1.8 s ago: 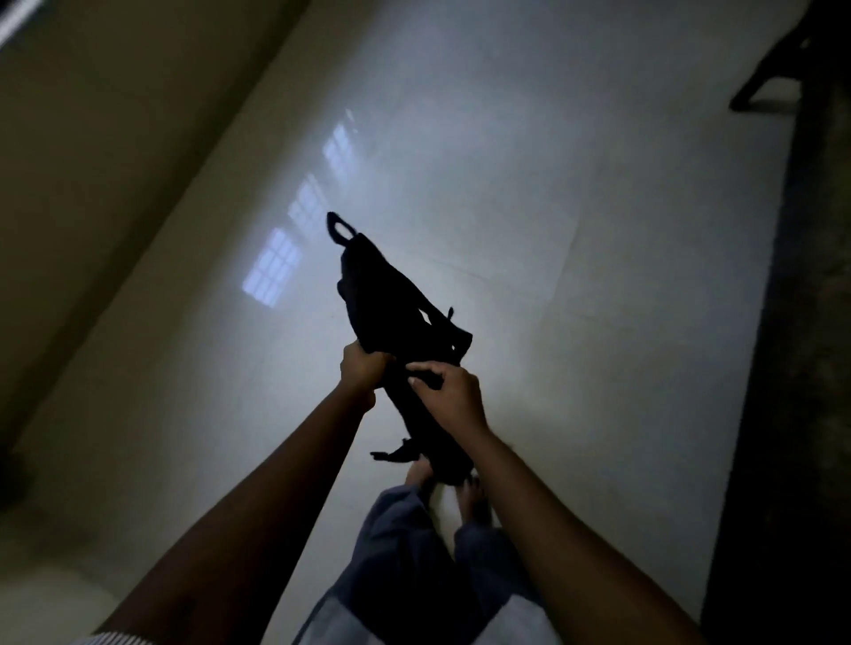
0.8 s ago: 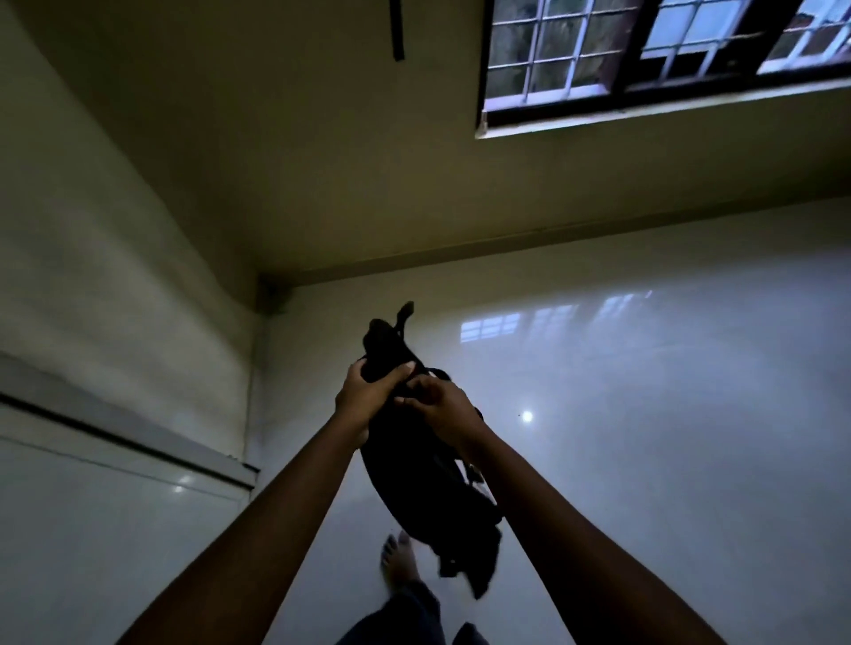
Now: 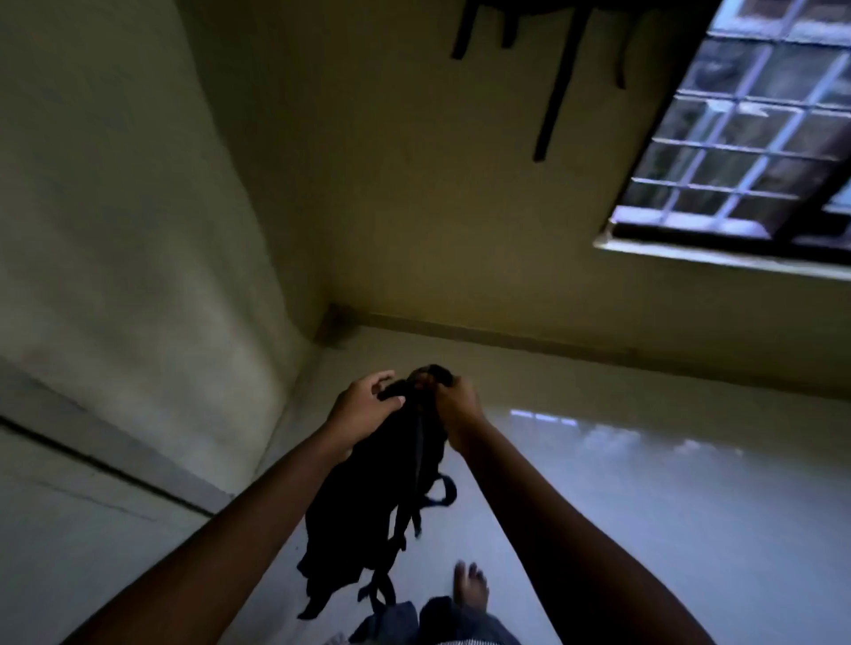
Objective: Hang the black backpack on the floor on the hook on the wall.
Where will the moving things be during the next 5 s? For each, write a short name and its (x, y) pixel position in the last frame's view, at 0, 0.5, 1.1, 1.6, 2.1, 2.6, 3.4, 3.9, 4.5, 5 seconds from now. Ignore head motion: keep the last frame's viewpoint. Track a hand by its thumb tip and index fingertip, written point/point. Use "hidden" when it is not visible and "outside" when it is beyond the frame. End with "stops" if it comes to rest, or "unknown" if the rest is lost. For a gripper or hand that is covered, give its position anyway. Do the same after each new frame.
black backpack: (372, 485) (383, 354) (314, 128) outside outside outside outside outside outside outside
left hand: (402, 396)/(395, 366) (329, 209)/(332, 202) outside outside outside outside outside outside outside outside
right hand: (424, 380)/(415, 383) (359, 194)/(340, 202) outside outside outside outside outside outside outside outside

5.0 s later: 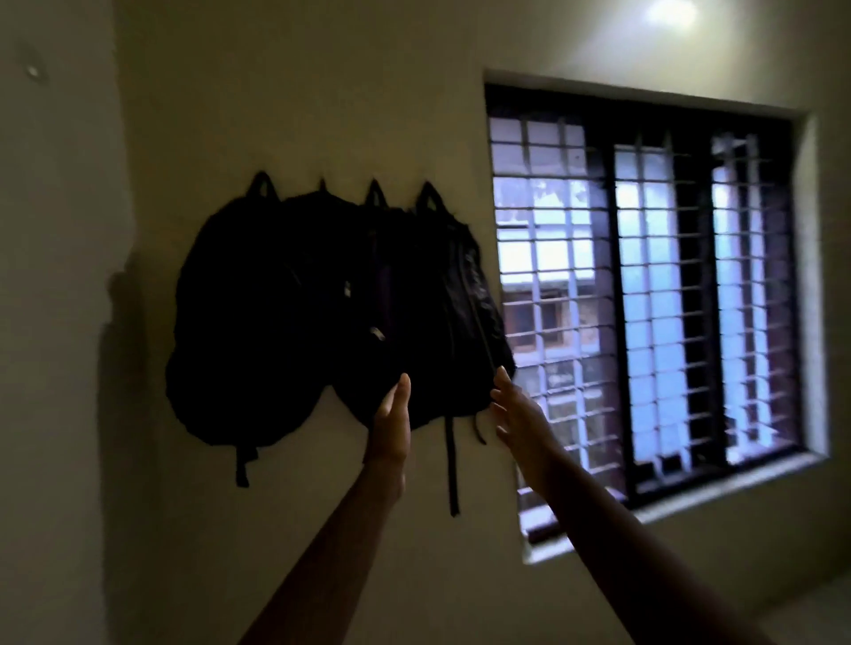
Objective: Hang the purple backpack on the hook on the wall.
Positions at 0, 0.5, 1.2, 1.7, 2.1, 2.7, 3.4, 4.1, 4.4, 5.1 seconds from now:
left hand: (406, 377)/(405, 375) outside outside outside outside outside outside outside outside outside
right hand: (500, 374)/(485, 376) outside outside outside outside outside outside outside outside outside

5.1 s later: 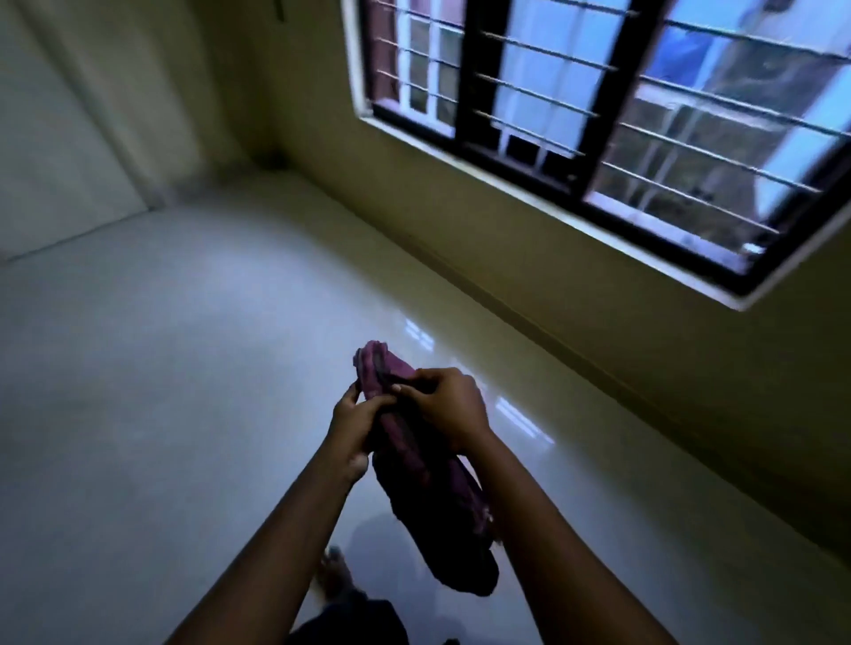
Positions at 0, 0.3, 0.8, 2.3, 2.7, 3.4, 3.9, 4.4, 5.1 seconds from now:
purple backpack: (425, 472) (313, 401) (218, 328) outside outside outside outside outside outside
left hand: (387, 387)/(380, 368) (249, 326)/(254, 320) (161, 209)/(167, 210) outside outside outside outside outside outside
right hand: (381, 378)/(386, 383) (258, 310)/(263, 319) (152, 191)/(154, 203) outside outside outside outside outside outside

